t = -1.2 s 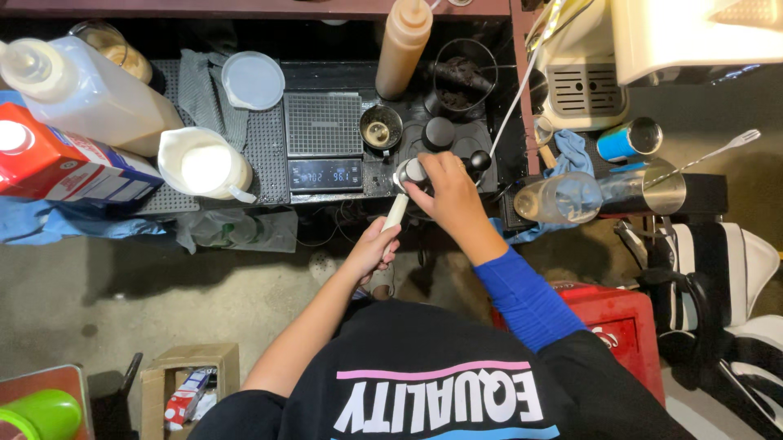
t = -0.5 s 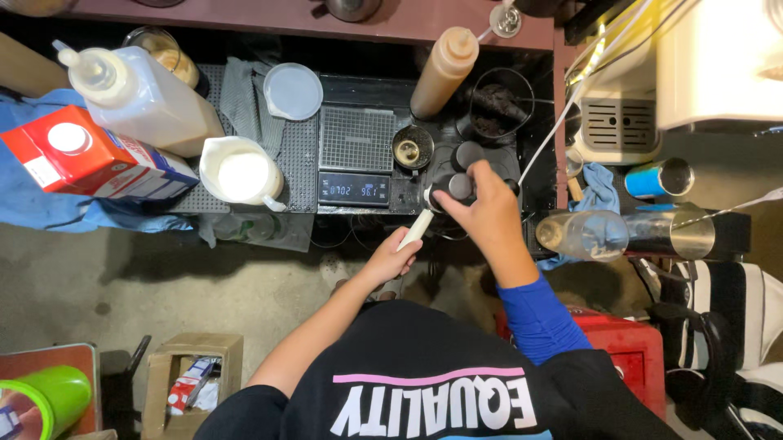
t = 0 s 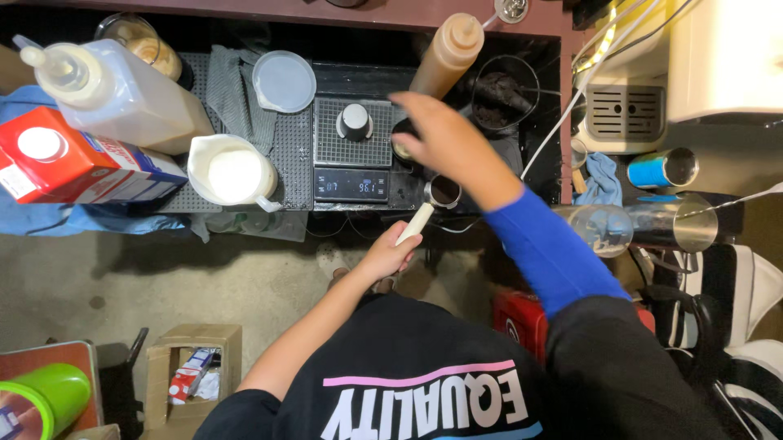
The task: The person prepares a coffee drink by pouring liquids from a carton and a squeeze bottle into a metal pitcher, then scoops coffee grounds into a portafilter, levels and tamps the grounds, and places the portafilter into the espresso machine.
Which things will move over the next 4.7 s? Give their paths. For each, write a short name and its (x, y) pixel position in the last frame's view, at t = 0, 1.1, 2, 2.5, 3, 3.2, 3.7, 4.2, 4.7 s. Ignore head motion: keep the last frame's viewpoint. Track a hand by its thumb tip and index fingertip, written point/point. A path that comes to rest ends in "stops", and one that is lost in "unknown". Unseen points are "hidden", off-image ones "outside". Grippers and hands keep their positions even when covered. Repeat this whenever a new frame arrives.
round black coffee leveler: hidden (447, 192) (442, 196) (443, 189) (440, 192) (437, 192) (470, 149) (482, 160) (482, 160)
black-handled coffee tamper: (514, 185) (514, 185) (514, 185) hidden hidden hidden hidden (479, 187) (445, 180)
right hand: (400, 142)/(400, 103) (452, 209)/(438, 176) (453, 217)/(434, 193) (436, 208)/(442, 154) (433, 185)/(447, 129) (428, 187)/(444, 130) (473, 172)/(473, 135) (486, 201)/(493, 188) (455, 195)/(461, 183)

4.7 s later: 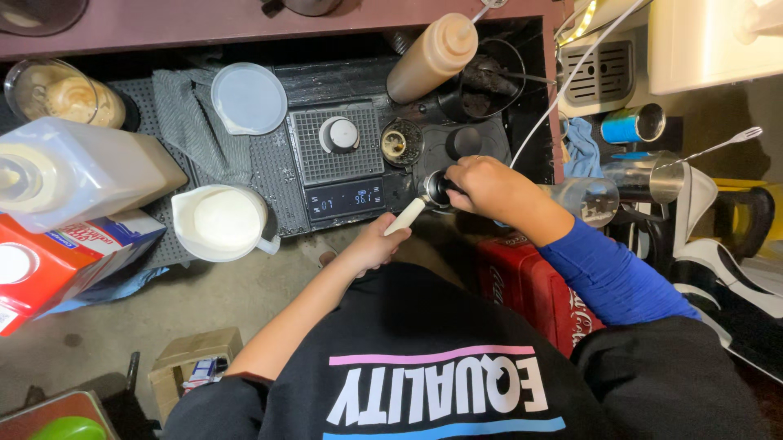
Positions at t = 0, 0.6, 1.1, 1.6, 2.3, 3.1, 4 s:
white-handled portafilter: (418, 204) (421, 210) (421, 211) (426, 211) (419, 212) (407, 195) (541, 100)
black-handled coffee tamper: (442, 187) (436, 189) (434, 189) (441, 190) (445, 207) (474, 188) hidden
left hand: (409, 232)/(403, 234) (412, 235)/(406, 233) (414, 235)/(406, 233) (416, 235)/(409, 234) (406, 238)/(398, 239) (399, 254)/(405, 248) (687, 87)/outside
right hand: (451, 198)/(456, 184) (462, 211)/(468, 193) (446, 205)/(465, 195) (441, 198)/(469, 195) (449, 214)/(463, 181) (469, 216)/(482, 160) (569, 89)/(552, 87)

